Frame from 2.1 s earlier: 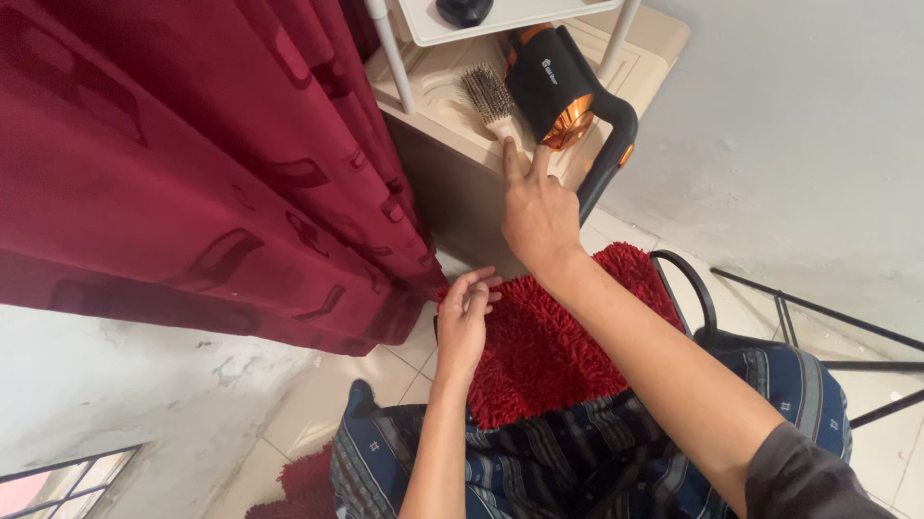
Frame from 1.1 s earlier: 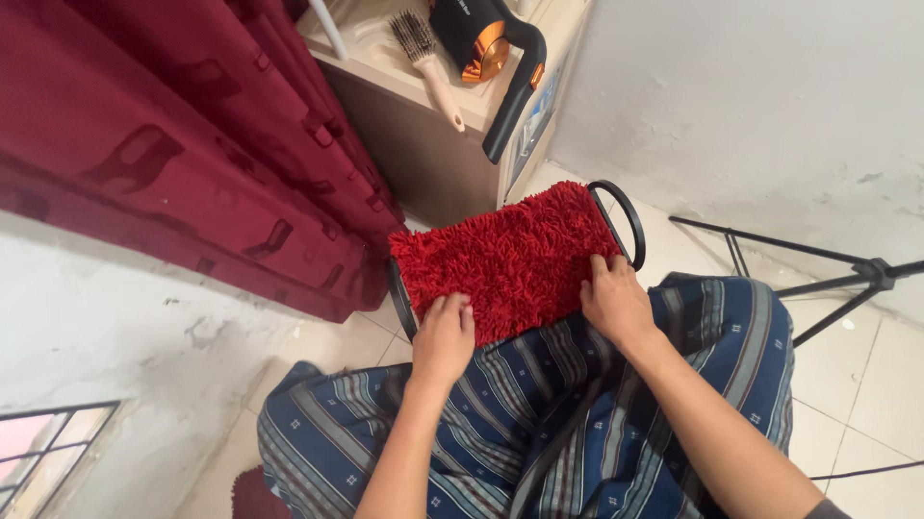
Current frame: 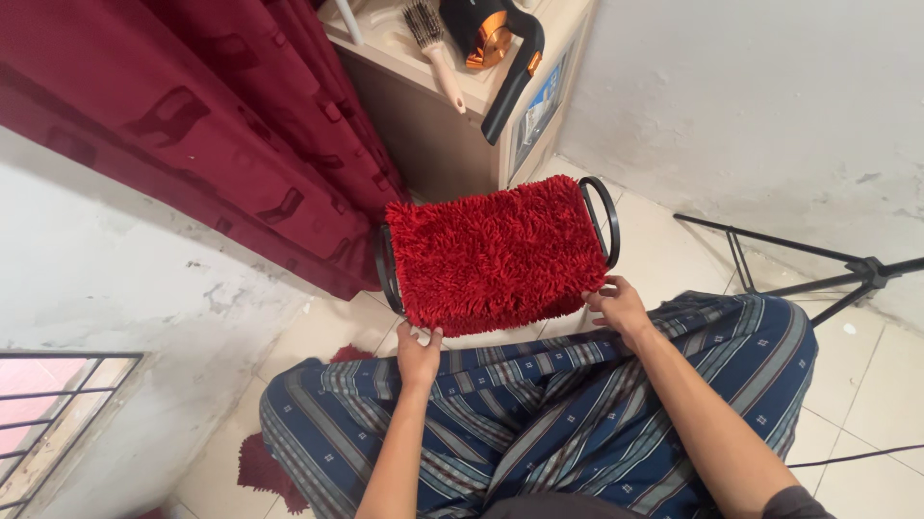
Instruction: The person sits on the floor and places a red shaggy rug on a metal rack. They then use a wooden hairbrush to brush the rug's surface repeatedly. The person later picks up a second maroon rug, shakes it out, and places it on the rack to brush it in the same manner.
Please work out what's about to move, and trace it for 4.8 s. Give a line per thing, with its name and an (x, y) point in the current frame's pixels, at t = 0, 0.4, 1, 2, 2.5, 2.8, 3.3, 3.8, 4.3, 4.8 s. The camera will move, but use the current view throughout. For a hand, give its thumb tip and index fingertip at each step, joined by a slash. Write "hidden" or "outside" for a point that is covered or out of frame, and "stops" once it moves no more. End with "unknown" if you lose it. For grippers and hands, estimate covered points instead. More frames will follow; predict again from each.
bright red shaggy rug: (497, 257) (497, 260) (511, 268) (490, 177) (503, 204) (515, 208) (500, 213) (494, 217) (500, 214) (496, 222)
left hand: (440, 330)/(412, 318) (442, 324)/(427, 312) (402, 257)/(401, 255) (364, 160)/(364, 151) (419, 194)/(413, 181) (434, 208)/(428, 200) (406, 214)/(400, 217) (406, 231)/(394, 219) (444, 237)/(435, 205) (435, 254)/(434, 218)
right hand: (583, 293)/(598, 280) (582, 296)/(583, 278) (619, 216)/(629, 212) (628, 133)/(637, 117) (603, 174)/(612, 159) (612, 181)/(601, 166) (594, 194)/(586, 180) (588, 206)/(586, 195) (561, 225)/(563, 201) (551, 246)/(549, 200)

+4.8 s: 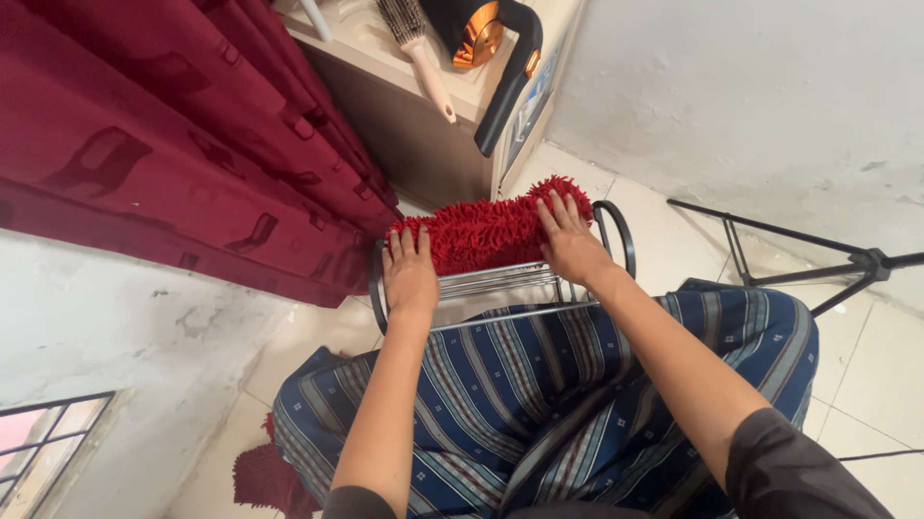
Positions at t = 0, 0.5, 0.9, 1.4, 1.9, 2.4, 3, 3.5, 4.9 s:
bright red shaggy rug: (488, 234) (500, 271) (498, 290) (495, 280) (498, 281) (493, 280) (496, 265) (497, 267) (492, 250)
black metal rack: (501, 280) (518, 320) (521, 332) (522, 327) (523, 329) (522, 330) (513, 305) (510, 305) (506, 289)
left hand: (423, 259)/(420, 222) (441, 276)/(434, 285) (434, 296)/(413, 297) (428, 273)/(428, 252) (422, 280)/(424, 261) (407, 279)/(392, 251) (451, 306)/(432, 258) (420, 273)/(424, 266) (419, 262)/(420, 247)
right hand: (546, 247)/(542, 198) (565, 272)/(559, 238) (557, 301)/(551, 267) (560, 292)/(554, 258) (577, 222)/(591, 224) (582, 238)/(588, 225) (575, 262)/(563, 231) (577, 237)/(569, 228) (568, 231)/(558, 221)

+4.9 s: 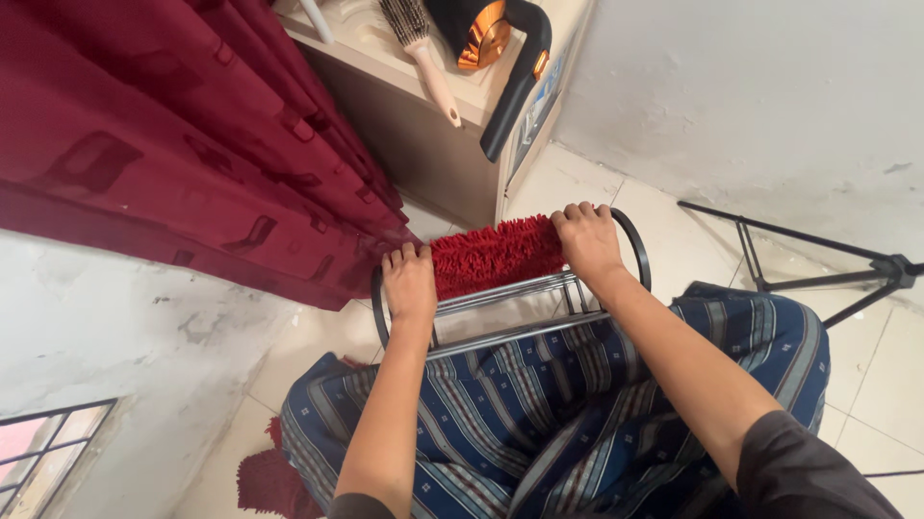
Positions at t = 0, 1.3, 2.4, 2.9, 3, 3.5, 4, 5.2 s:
black metal rack: (508, 293) (515, 275) stops
maroon shaggy rug with white backing: (270, 483) (270, 483) (270, 483) (270, 483) (270, 483) outside (313, 497) (297, 471)
left hand: (420, 265)/(421, 250) (497, 304)/(498, 279) (295, 463)/(292, 445) (324, 478)/(321, 460) (339, 473)/(341, 457) (339, 478)/(315, 467) (344, 487)/(338, 483) (341, 506)/(323, 497)
right hand: (570, 235)/(561, 225) (505, 303)/(502, 290) (306, 456)/(303, 449) (302, 466)/(306, 459) (303, 473)/(306, 466) (303, 498)/(308, 488) (310, 488)/(319, 480) (309, 454)/(310, 431)

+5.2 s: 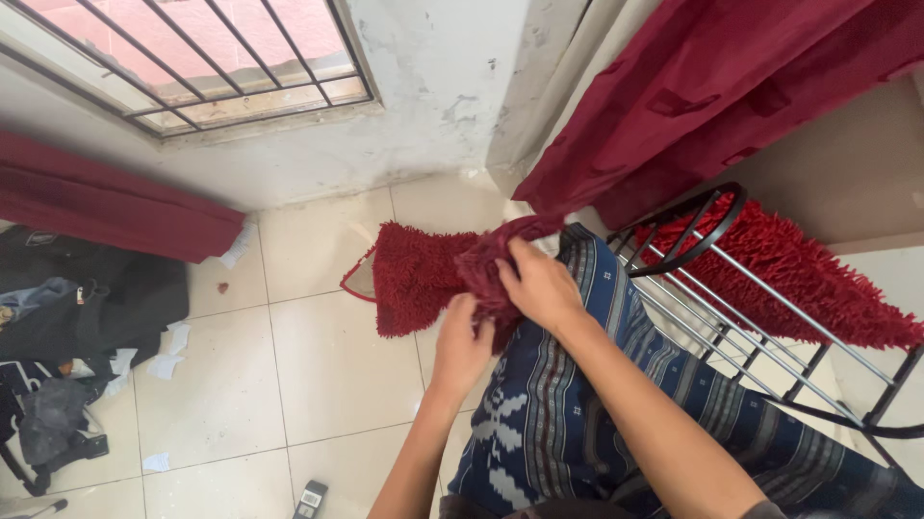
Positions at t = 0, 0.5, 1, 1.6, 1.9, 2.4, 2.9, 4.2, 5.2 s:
maroon shaggy rug with white backing: (495, 267) (470, 253) (474, 265) (474, 302) (463, 277) (453, 253) (455, 255) (421, 255) (427, 258)
left hand: (489, 321)/(484, 301) (478, 242)/(464, 236) (443, 300)/(464, 278) (479, 292)/(471, 261) (411, 236)/(423, 228) (347, 258)/(363, 244) (321, 204)/(336, 197) (311, 186)/(320, 179) (311, 188)/(322, 181)
right hand: (502, 264)/(513, 251) (494, 306)/(481, 280) (507, 290)/(483, 232) (484, 295)/(479, 274) (507, 276)/(509, 261) (557, 243)/(560, 230) (568, 251)/(545, 223) (539, 282)/(516, 264) (524, 303)/(509, 301)

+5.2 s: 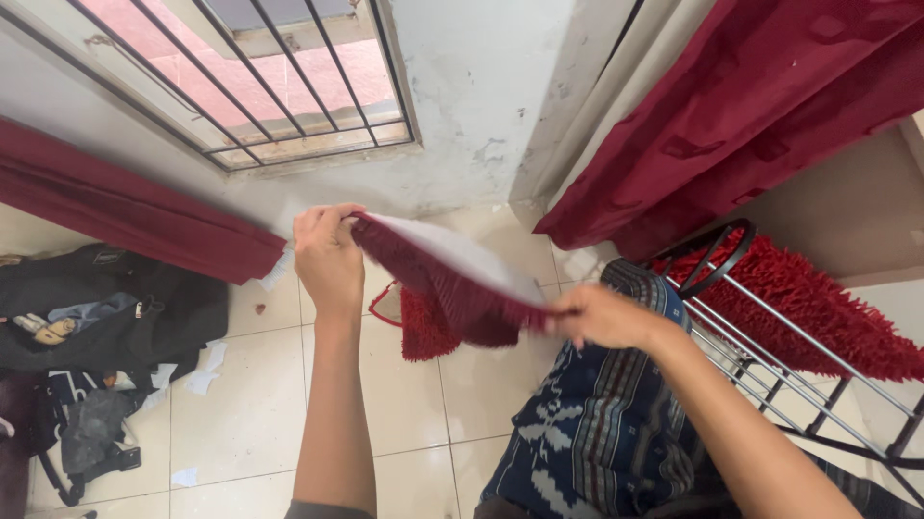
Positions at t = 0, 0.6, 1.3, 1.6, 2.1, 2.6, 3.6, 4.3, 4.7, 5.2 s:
maroon shaggy rug with white backing: (455, 284) (462, 272) (461, 275) (476, 263) (454, 293) (492, 307) (468, 274) (447, 298) (459, 297) (469, 259)
left hand: (349, 217)/(360, 211) (358, 226)/(367, 220) (376, 223)/(382, 216) (377, 227)/(382, 220) (507, 317)/(515, 297) (456, 294)/(461, 269) (354, 230)/(356, 218) (371, 224)/(374, 209) (375, 221)/(378, 206) (369, 211)/(375, 195)
right hand: (547, 329)/(532, 326) (590, 279)/(569, 253) (579, 312)/(546, 290) (585, 264)/(584, 233) (516, 273)/(506, 295) (514, 301)/(501, 286) (579, 281)/(569, 258) (548, 352)/(521, 338) (564, 322)/(541, 298) (568, 307)/(564, 302)

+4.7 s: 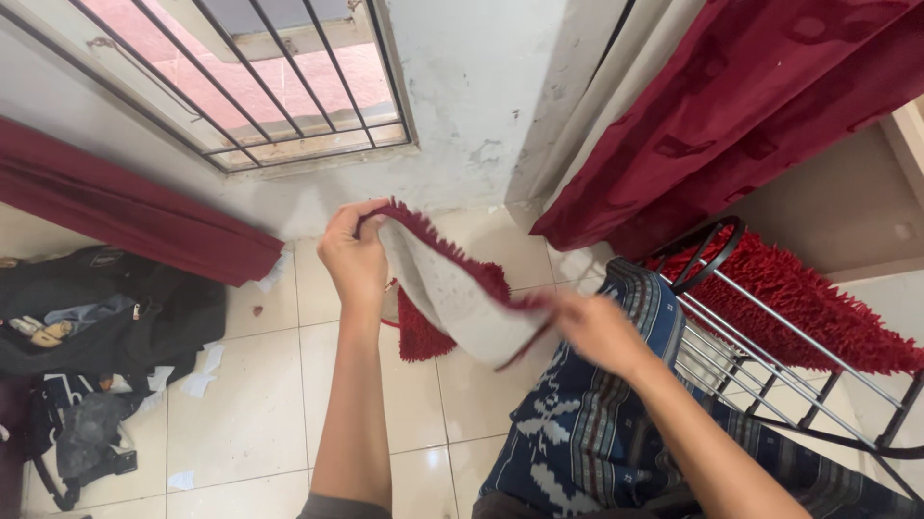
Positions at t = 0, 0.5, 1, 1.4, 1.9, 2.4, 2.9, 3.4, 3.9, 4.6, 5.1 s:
maroon shaggy rug with white backing: (459, 293) (468, 255) (459, 280) (473, 277) (468, 256) (482, 268) (557, 200) (615, 201) (624, 262) (626, 252) (648, 243)
left hand: (376, 218)/(379, 203) (370, 208)/(377, 192) (376, 210)/(382, 195) (373, 214)/(378, 199) (390, 214)/(393, 207) (539, 301)/(542, 286) (519, 253)/(508, 219) (576, 250)/(592, 241) (597, 240)/(638, 211) (547, 187)/(547, 167) (578, 182)/(559, 175)
right hand: (562, 317)/(539, 294) (567, 303)/(563, 299) (561, 335)/(535, 321) (587, 291)/(565, 268) (576, 271)/(569, 250) (527, 258)/(520, 266) (572, 220)/(560, 213) (657, 215)/(648, 196) (683, 274)/(662, 262) (712, 272)/(724, 240) (706, 255)/(708, 243)

